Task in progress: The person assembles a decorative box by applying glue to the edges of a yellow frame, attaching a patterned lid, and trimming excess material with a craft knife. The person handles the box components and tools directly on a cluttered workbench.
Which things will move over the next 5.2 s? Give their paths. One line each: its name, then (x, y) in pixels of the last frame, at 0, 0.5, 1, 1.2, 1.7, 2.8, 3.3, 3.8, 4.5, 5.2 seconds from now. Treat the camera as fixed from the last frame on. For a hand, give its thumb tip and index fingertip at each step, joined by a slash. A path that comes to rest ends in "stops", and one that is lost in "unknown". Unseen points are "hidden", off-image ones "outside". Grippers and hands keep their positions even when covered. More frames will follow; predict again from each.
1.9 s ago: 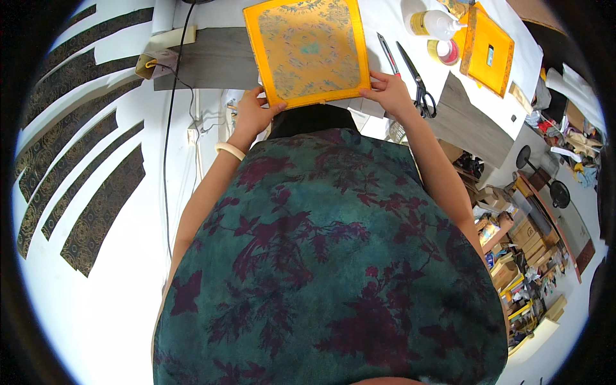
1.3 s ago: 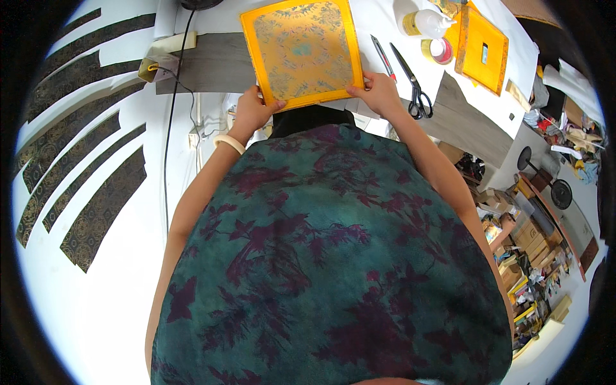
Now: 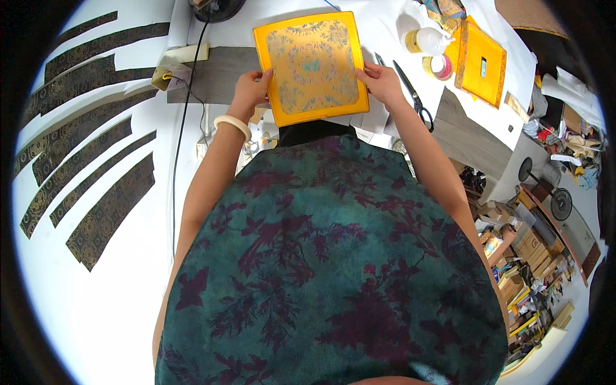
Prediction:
yellow brocade box base: (312, 67) (313, 70) (314, 70) (315, 70) (316, 69) (314, 52) stops
yellow brocade box lid: (480, 63) (480, 63) (480, 63) (480, 63) (480, 63) (480, 63) (480, 63) (480, 63) (482, 67) (532, 103)
small light-blue lighter: (483, 66) (483, 66) (483, 66) (483, 66) (483, 66) (483, 66) (480, 63) (496, 102) (479, 134) (479, 134)
left hand: (272, 71)/(266, 78) (274, 68)/(270, 64) (265, 91)/(266, 72) (264, 89)/(267, 68) (286, 87)/(258, 70) (291, 80)/(278, 55) (332, 62)/(328, 34) (349, 67)/(343, 35) (338, 60)/(330, 33) (316, 43)/(314, 31)
right hand: (356, 74)/(360, 66) (350, 61)/(359, 44) (357, 74)/(360, 56) (361, 68)/(361, 55) (350, 81)/(366, 54) (351, 78)/(369, 65) (481, 71)/(485, 72) (490, 99)/(493, 106) (453, 62)/(457, 65) (518, 156)/(525, 156)

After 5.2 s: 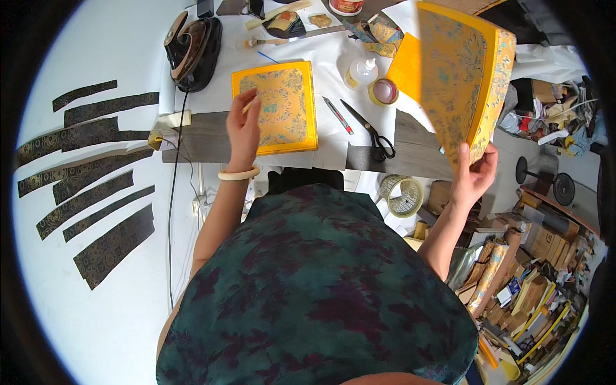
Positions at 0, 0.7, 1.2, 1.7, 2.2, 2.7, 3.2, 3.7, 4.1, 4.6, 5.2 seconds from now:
yellow brocade box lid: (460, 82) (274, 110) (269, 109) (270, 109) (273, 119) (270, 105) (273, 105) (274, 106) stops
left hand: (256, 100)/(256, 91) (218, 109)/(232, 99) (216, 108)/(230, 97) (226, 105)/(231, 94) (238, 111)/(243, 105) (228, 102)/(238, 100) (231, 101)/(242, 99) (233, 103)/(243, 98) (235, 104)/(244, 101) (233, 82)/(243, 89) (234, 86)/(241, 96)
right hand: (462, 141)/(473, 139) (341, 120)/(327, 115) (335, 122)/(325, 112) (332, 121)/(324, 111) (320, 127)/(319, 118) (316, 114)/(317, 109) (317, 115)/(316, 109) (319, 118)/(317, 109) (318, 120)/(323, 109) (311, 71)/(319, 78) (311, 77)/(321, 82)

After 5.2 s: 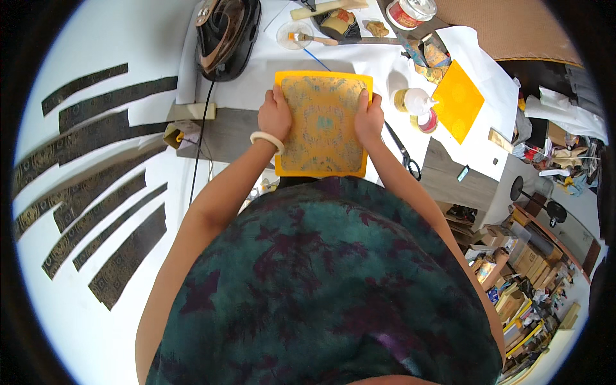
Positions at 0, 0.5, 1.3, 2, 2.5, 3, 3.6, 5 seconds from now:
yellow brocade box base: hidden hidden (335, 156) (323, 242) (325, 259) (325, 249) (325, 237) (326, 244)
yellow brocade box lid: (323, 123) (323, 121) (362, 122) (327, 208) (325, 228) (325, 218) (324, 200) (327, 210)
left hand: (277, 88)/(280, 96) (309, 84)/(309, 69) (294, 99)/(283, 93) (244, 212)/(259, 206) (226, 230)/(260, 218) (212, 218)/(261, 207) unknown
right hand: (363, 94)/(368, 97) (356, 107)/(370, 100) (379, 115)/(360, 122) (413, 196)/(374, 168) (405, 233)/(387, 199) (397, 223)/(393, 185) (401, 214)/(397, 184) (399, 212)/(396, 182)

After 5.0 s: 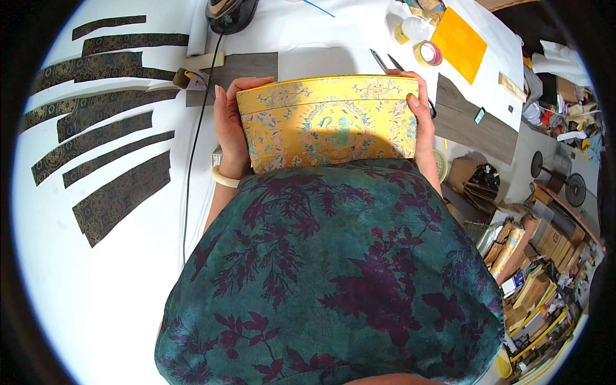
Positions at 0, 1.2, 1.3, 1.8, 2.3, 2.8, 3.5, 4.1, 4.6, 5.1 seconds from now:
yellow brocade box base: (332, 133) (308, 105) (303, 95) (298, 120) (317, 138) (314, 139) (336, 125) hidden hidden hidden
yellow brocade box lid: (328, 90) (353, 43) (292, 37) (274, 51) (298, 59) (295, 61) (326, 62) (317, 62) (320, 71) (323, 70)
left hand: (214, 87)/(261, 82) (234, 56)/(278, 41) (243, 64)/(288, 47) (239, 76)/(278, 59) (243, 83)/(276, 65) (248, 85)/(274, 67) (260, 57)/(273, 43) (269, 51)/(259, 29) (265, 49)/(265, 38) (261, 33)/(286, 38)
right hand: (410, 96)/(401, 72) (321, 95)/(321, 26) (431, 78)/outside (332, 145)/(334, 5) (394, 166)/(434, 31) (396, 164)/(419, 45) (412, 54)/(375, 46) (360, 58)/(358, 40) (362, 46)/(361, 37) (292, 29)/(300, 33)

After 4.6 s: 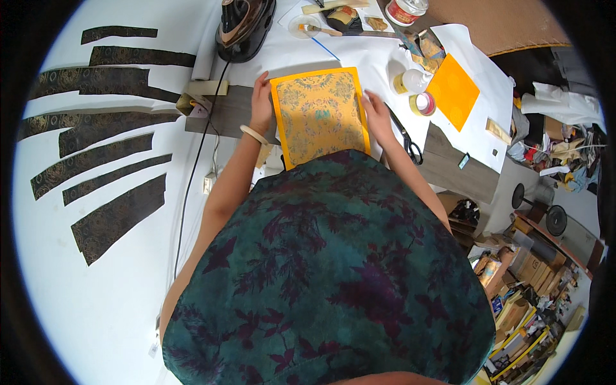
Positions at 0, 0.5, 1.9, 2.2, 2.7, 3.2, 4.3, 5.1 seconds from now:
yellow brocade box lid: (321, 116) (322, 114) (320, 118) (349, 136) (366, 90) (319, 112) stops
left hand: (270, 86)/(270, 74) (268, 68)/(290, 76) (301, 103)/(303, 90) (316, 143)/(308, 126) (304, 124)/(301, 81) (271, 93)/(281, 91) (271, 86)/(282, 88) (274, 88)/(280, 93)
right hand: (363, 97)/(363, 86) (299, 68)/(304, 72) (305, 61)/(311, 66) (437, 95)/(438, 89) (432, 99)/(417, 84) (362, 86)/(360, 79) (359, 80)/(355, 80) (357, 84)/(366, 79)

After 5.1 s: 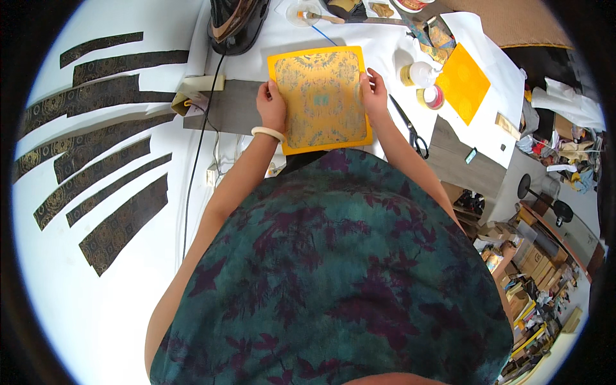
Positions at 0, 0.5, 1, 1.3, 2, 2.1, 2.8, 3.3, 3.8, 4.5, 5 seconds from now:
yellow brocade box base: hidden hidden (343, 133) (323, 142) (321, 144) (325, 147) (334, 146) (330, 147) (341, 154) (338, 165) (336, 169)
yellow brocade box lid: (321, 100) (322, 97) (321, 86) (320, 102) (320, 111) (326, 111) (332, 110) (326, 99) (343, 69) (343, 76) (341, 78)
left hand: (272, 81)/(279, 85) (272, 122)/(285, 128) (267, 76)/(264, 86) (289, 84)/(287, 95) (288, 95)/(282, 98) (285, 106)/(281, 86) (296, 168)/(311, 112) (306, 177)/(325, 102) (259, 188)/(249, 114) (268, 193)/(252, 116) (267, 197)/(242, 115)
right hand: (360, 75)/(370, 68) (356, 50)/(357, 42) (387, 79)/(392, 69) (383, 101)/(396, 117) (373, 113)/(395, 112) (374, 139)/(398, 103) (374, 165)/(378, 107) (378, 165)/(414, 117) (390, 207)/(416, 117) (389, 214)/(447, 122) (390, 215)/(444, 124)

